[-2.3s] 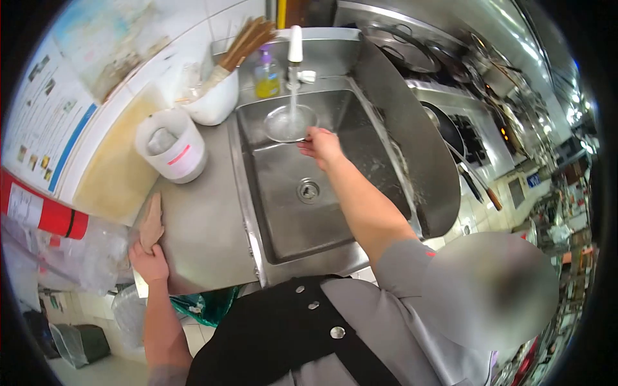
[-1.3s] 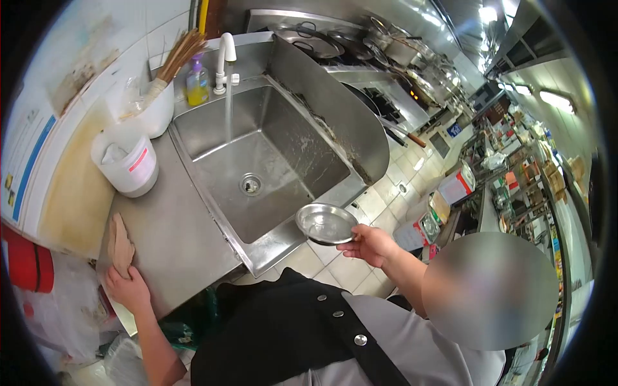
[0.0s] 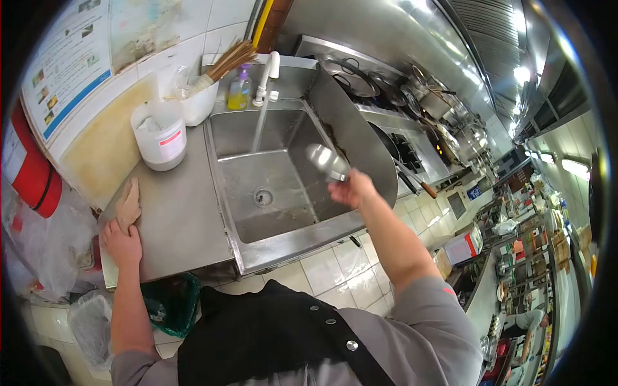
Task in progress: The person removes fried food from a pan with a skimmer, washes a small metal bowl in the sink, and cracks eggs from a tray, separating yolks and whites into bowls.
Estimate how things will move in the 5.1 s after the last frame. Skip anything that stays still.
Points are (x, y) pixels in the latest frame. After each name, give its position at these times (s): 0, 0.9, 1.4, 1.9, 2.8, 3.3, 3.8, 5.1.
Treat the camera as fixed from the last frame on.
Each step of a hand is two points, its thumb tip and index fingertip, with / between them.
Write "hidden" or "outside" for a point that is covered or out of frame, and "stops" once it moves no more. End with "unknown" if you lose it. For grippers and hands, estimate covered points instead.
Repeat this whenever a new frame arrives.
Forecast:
small steel bowl: (327, 162) (261, 125) (260, 116) (286, 171) (264, 126) (303, 121) (266, 128) (245, 124)
right hand: (347, 171)/(336, 175) (272, 135)/(269, 137) (275, 124)/(270, 127) (305, 170)/(301, 176) (275, 134)/(273, 136) (304, 136)/(296, 136) (271, 139)/(272, 138) (258, 114)/(264, 113)

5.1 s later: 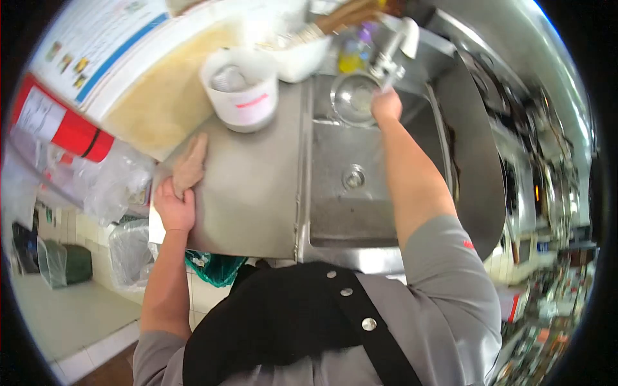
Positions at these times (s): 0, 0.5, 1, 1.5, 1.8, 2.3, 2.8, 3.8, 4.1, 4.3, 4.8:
small steel bowl: (356, 98) (360, 94) (380, 104) (340, 148) (248, 177) (248, 177) (248, 177) (248, 177) (248, 177) (248, 177) (235, 182)
clump of food scraps: (354, 179) (354, 179) (354, 179) (354, 179) (354, 179) (354, 179) (354, 179) (351, 180) (344, 164) (294, 201) hidden
left hand: (185, 188)/(171, 176) (185, 190)/(171, 179) (185, 190)/(170, 179) (188, 189)/(170, 176) (192, 194)/(164, 185) (189, 194)/(166, 185) (186, 195)/(165, 186) (187, 195)/(165, 188) (189, 194)/(168, 188) (187, 196)/(159, 190) (170, 322)/(154, 322)
right hand: (375, 89)/(382, 89) (378, 105)/(373, 104) (390, 123)/(387, 113) (363, 145)/(366, 136) (324, 143)/(316, 142) (395, 64)/(393, 64) (363, 137)/(361, 145) (350, 185)/(349, 183) (346, 166)/(341, 162) (298, 208)/(285, 197) (238, 210)/(230, 195)

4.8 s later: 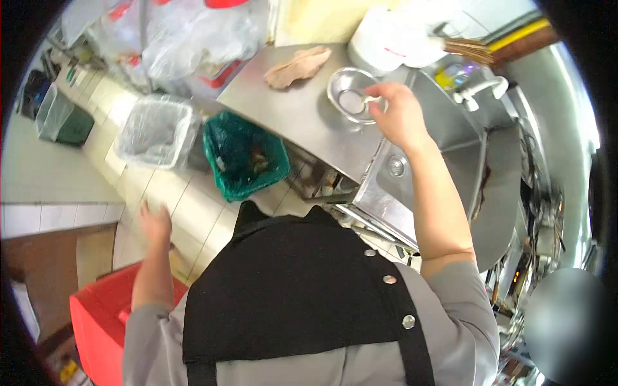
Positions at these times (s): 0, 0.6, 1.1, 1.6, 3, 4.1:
small steel bowl: (353, 94) (451, 141) (401, 309) outside outside outside
left hand: (163, 206)/(143, 199) (191, 212)/(187, 220) (317, 202)/(311, 200) (385, 261)/(384, 257) (384, 316)/(387, 313) (118, 381)/outside
right hand: (373, 105)/(371, 91) (472, 155)/(468, 154) (420, 331)/(419, 326) outside (281, 287)/(275, 281) (162, 173)/(166, 168)

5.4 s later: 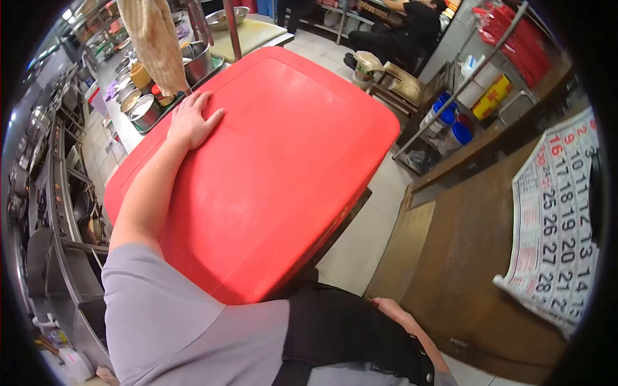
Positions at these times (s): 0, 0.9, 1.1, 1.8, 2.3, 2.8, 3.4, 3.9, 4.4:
left hand: (220, 112)/(207, 93) (208, 107)/(182, 110) (200, 109)/(175, 113) (178, 105)/(159, 115) (320, 22)/(312, 22) (302, 31)/(297, 33) (269, 16)/(266, 19) (256, 18)/(251, 21) (216, 9)/(211, 11)
right hand: (368, 308)/(369, 305) (426, 165)/(427, 168) (421, 141)/(421, 143) (395, 83)/(396, 85) (372, 60)/(374, 63) (330, 24)/(330, 27) (329, 29)/(332, 33) (278, 12)/(279, 14) outside

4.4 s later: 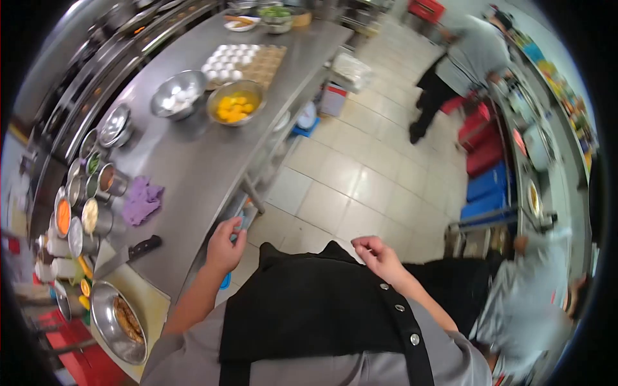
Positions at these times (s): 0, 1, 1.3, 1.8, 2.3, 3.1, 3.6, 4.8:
white egg: hidden (235, 72) (232, 75) (281, 46) (311, 70) (260, 59) (229, 95) (225, 80)
left hand: (244, 233)/(239, 220) (194, 183)/(176, 183) (193, 184)/(175, 184) (188, 197)/(171, 196) (185, 196)/(168, 195) (184, 198)/(167, 199) stops
right hand: (356, 249)/(354, 245) (245, 72)/(244, 69) (235, 78)/(235, 70) (284, 41)/(277, 44) (310, 74)/(309, 63) (259, 66)/(253, 61) (232, 99)/(224, 95) (223, 89)/(222, 82)

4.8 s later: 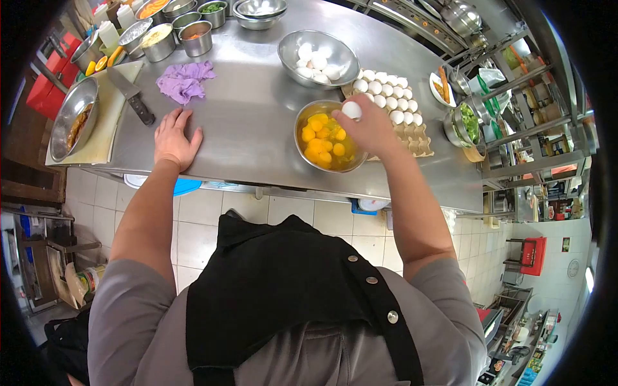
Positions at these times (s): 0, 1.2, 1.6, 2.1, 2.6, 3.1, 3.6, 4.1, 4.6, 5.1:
white egg: hidden (367, 99) (437, 152) (420, 198) (375, 124) (346, 122) (342, 124) (355, 106) (367, 73) hidden
right hand: (337, 114)/(349, 106) (367, 99)/(378, 99) (438, 146)/(436, 141) (415, 198)/(429, 191) (362, 128)/(372, 113) (337, 128)/(344, 114) (332, 129)/(341, 120) (339, 113)/(356, 101) (345, 78)/(364, 59) (398, 109)/(403, 108)

